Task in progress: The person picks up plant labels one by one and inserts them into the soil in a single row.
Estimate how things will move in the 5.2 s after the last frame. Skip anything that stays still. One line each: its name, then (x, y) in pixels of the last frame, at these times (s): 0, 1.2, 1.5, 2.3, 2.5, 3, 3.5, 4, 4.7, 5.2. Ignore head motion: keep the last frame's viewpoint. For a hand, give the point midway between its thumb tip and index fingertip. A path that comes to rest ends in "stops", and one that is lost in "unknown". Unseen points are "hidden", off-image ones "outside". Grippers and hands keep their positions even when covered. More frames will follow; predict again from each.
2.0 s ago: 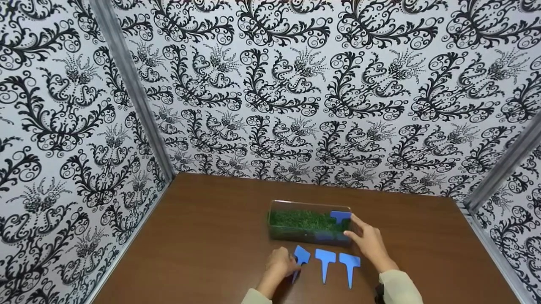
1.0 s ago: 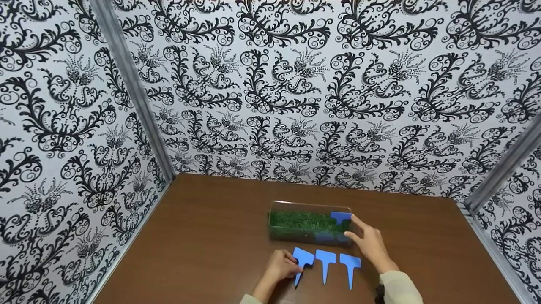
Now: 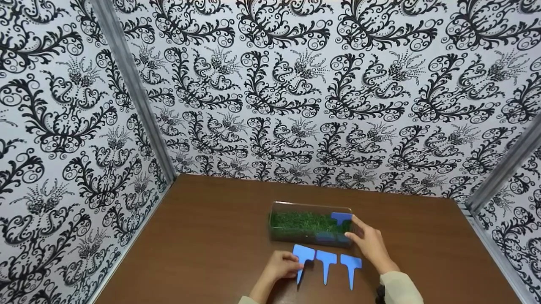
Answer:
blue T-shaped plant label: (303, 256) (304, 254) (304, 254) (305, 251) (305, 250) (306, 250) (305, 248) (306, 246) stops
left hand: (303, 268) (303, 266) (304, 266) (304, 264) (304, 264) (303, 262) (304, 261) (305, 258) stops

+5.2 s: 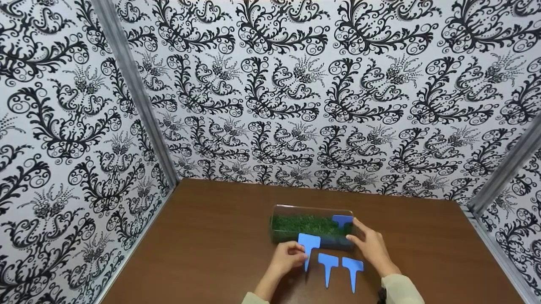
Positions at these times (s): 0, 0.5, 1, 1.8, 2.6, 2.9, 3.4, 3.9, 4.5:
blue T-shaped plant label: (309, 245) (309, 243) (310, 242) (311, 239) (313, 236) (313, 235) (314, 234) (315, 233) (317, 230)
left hand: (309, 257) (309, 256) (310, 254) (312, 251) (313, 247) (312, 246) (314, 244) (315, 243) (318, 241)

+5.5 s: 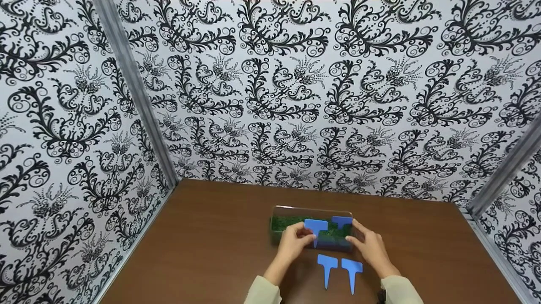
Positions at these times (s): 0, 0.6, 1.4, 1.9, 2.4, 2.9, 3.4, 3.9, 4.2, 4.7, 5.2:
blue T-shaped plant label: (316, 228) (316, 227) (316, 225) (316, 224) (317, 223) (319, 221) (321, 218) stops
left hand: (315, 239) (314, 237) (314, 235) (315, 234) (314, 233) (318, 229) (319, 226) stops

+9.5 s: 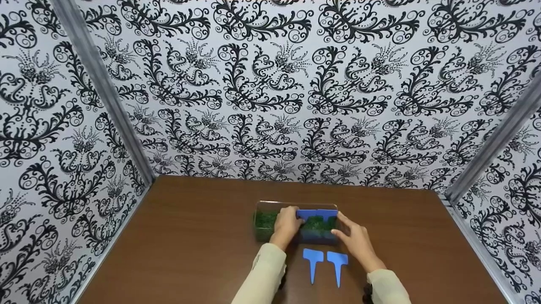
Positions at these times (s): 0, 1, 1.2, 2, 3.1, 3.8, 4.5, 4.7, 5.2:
left hand: (304, 221) (302, 213) (302, 213) (300, 215) (296, 215) (293, 214) (289, 215) stops

